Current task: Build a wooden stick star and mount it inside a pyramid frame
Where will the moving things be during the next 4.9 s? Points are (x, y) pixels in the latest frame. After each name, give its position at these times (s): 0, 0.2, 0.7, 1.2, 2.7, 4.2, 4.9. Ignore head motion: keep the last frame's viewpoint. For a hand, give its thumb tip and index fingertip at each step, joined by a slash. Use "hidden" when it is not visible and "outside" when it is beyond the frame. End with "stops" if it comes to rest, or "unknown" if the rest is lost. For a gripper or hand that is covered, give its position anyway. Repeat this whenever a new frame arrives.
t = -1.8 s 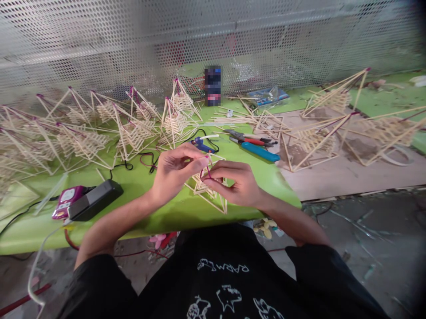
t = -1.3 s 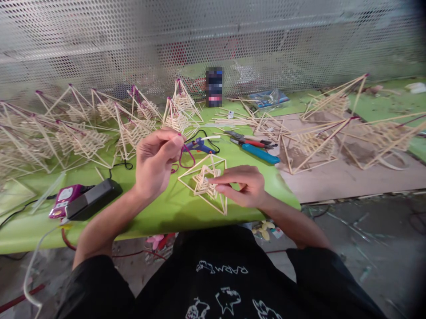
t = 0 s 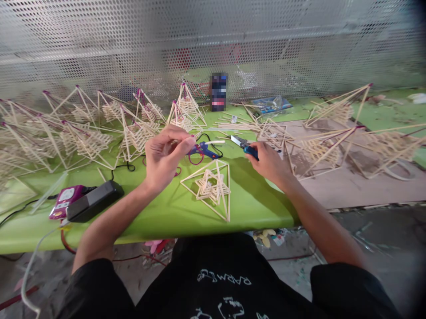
blue utility knife: (253, 152) (255, 149) (226, 176) (240, 180) (245, 165) (249, 170) (249, 170)
wooden stick star in pyramid frame: (212, 188) (212, 188) (212, 188) (212, 188) (212, 188) (212, 172) (215, 166)
short purple string: (196, 155) (189, 134) (207, 127) (229, 141) (181, 197) (186, 196) (209, 199)
left hand: (193, 140)/(190, 142) (186, 119)/(183, 122) (206, 116)/(202, 120) (226, 166)/(232, 170) (179, 186)/(178, 186) (176, 192)/(179, 193) (206, 200)/(208, 200)
right hand: (249, 155)/(250, 147) (248, 155)/(257, 139) (216, 175)/(216, 156) (226, 165)/(228, 144) (238, 166)/(242, 160) (227, 181)/(231, 186) (210, 201)/(210, 199)

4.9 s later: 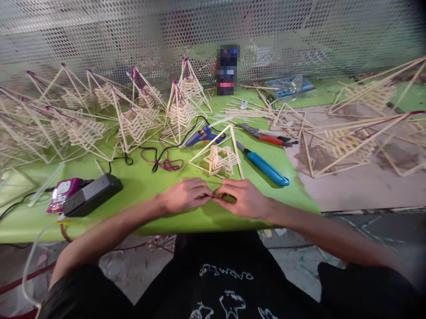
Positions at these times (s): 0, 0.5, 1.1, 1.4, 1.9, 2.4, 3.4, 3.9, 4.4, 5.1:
short purple string: (213, 196) (212, 195) (195, 187) (191, 189) stops
left hand: (211, 198)/(212, 198) (209, 198)/(211, 198) (187, 186)/(192, 185) (179, 170)/(181, 168) (178, 164)/(178, 164) (174, 163)/(175, 160) (175, 168)/(177, 164) (174, 167)/(177, 166) (173, 160)/(174, 158) (139, 141)/(139, 148)
right hand: (214, 199)/(215, 197) (216, 198)/(215, 196) (229, 192)/(229, 192) (228, 186)/(226, 184) (221, 132)/(218, 131) (216, 136)/(216, 133) (210, 136)/(211, 134) (215, 121)/(214, 119) (227, 198)/(218, 193) (199, 187)/(197, 188)

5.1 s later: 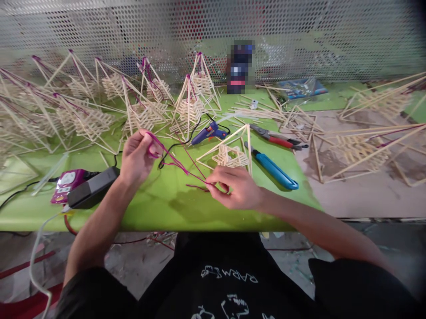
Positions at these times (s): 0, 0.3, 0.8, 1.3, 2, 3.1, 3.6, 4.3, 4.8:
long purple string: (174, 159) (186, 148) (187, 148) (203, 168) (172, 159) (200, 183) (157, 156) (163, 157) (210, 165)
left hand: (152, 134)/(150, 142) (118, 120)/(120, 123) (153, 138)/(157, 137) (191, 168)/(202, 160) (125, 130)/(129, 122) (205, 185)/(218, 172) (129, 145)/(140, 143) (166, 152)/(165, 151) (205, 169)/(205, 167)
right hand: (210, 186)/(208, 187) (219, 193)/(216, 194) (225, 192)/(222, 192) (222, 198)/(219, 198) (223, 197)/(215, 196) (218, 184)/(208, 183) (219, 189)/(196, 185) (214, 201)/(217, 200) (214, 180)/(213, 158)

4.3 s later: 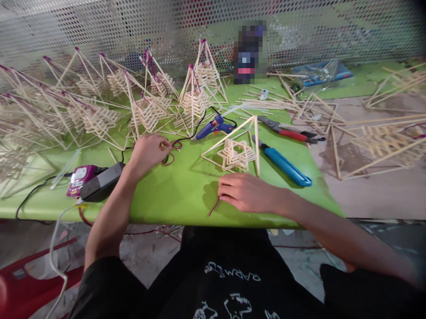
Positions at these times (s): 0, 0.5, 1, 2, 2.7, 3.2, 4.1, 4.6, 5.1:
short purple string: (214, 207) (214, 207) (214, 207) (214, 207) (214, 207) (214, 207) (222, 186) (222, 195) (222, 191)
short purple string: (212, 187) (212, 187) (212, 187) (212, 187) (212, 187) (224, 186) (229, 178) (225, 175) (225, 175)
long purple string: (168, 152) (214, 161) (205, 145) (187, 153) (211, 168) (185, 161) (166, 154) stops
left hand: (170, 147)/(170, 147) (209, 164)/(209, 163) (175, 132)/(173, 134) (148, 131)/(145, 116) (223, 172)/(224, 170) (203, 162)/(202, 162) (209, 194)/(211, 195) (209, 198)/(211, 201) (209, 194)/(211, 195)
right hand: (219, 197)/(222, 196) (218, 176)/(217, 154) (245, 158)/(239, 160) (237, 173)/(233, 175) (229, 175)/(227, 178) (231, 185)/(228, 180) (240, 180)/(240, 183) (239, 179)/(237, 181) (229, 192)/(229, 191)

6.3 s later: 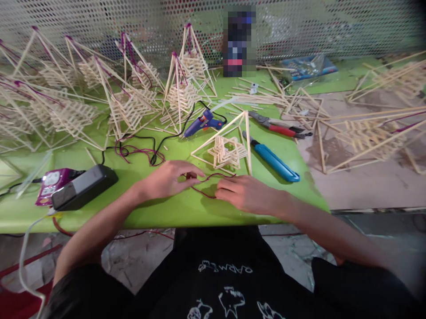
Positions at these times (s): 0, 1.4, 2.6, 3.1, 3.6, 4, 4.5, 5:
short purple string: (204, 193) (205, 206) stops
long purple string: (183, 174) (182, 168) (160, 156) stops
left hand: (200, 181)/(204, 178) (193, 169)/(192, 171) (212, 186)/(210, 188) (214, 192)/(219, 185) (214, 195)/(218, 185) stops
right hand: (223, 195)/(219, 197) (222, 210)/(214, 213) (223, 198)/(219, 193) (221, 201)/(217, 191) (221, 200)/(216, 188) (222, 200)/(215, 189) (224, 198)/(220, 187) (223, 198)/(220, 185)

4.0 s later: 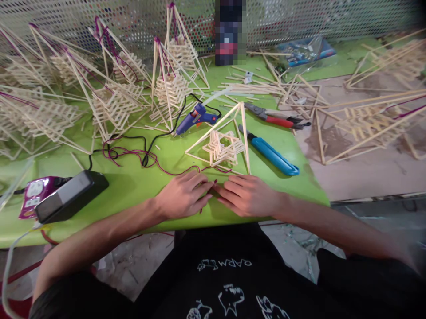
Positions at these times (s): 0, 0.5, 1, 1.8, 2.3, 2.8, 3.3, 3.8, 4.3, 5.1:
short purple string: (202, 208) (202, 209) (202, 210) (202, 210) (202, 210) (202, 210) (203, 211) (202, 204) (201, 197) (202, 193)
left hand: (210, 195)/(215, 184) (210, 195)/(214, 185) (211, 196)/(216, 185) (211, 198)/(217, 188) (212, 198)/(217, 188) (212, 198)/(215, 190) (211, 199)/(215, 191) (217, 187)/(217, 179) (214, 182)/(215, 181) (212, 182)/(214, 182)
right hand: (219, 199)/(211, 188) (221, 198)/(216, 186) (220, 197)/(216, 184) (223, 194)/(222, 185) (222, 196)/(220, 187) (223, 181)/(217, 179) (222, 180)/(218, 180) (221, 183)/(217, 183) (223, 180)/(219, 180) (220, 182)/(217, 181)

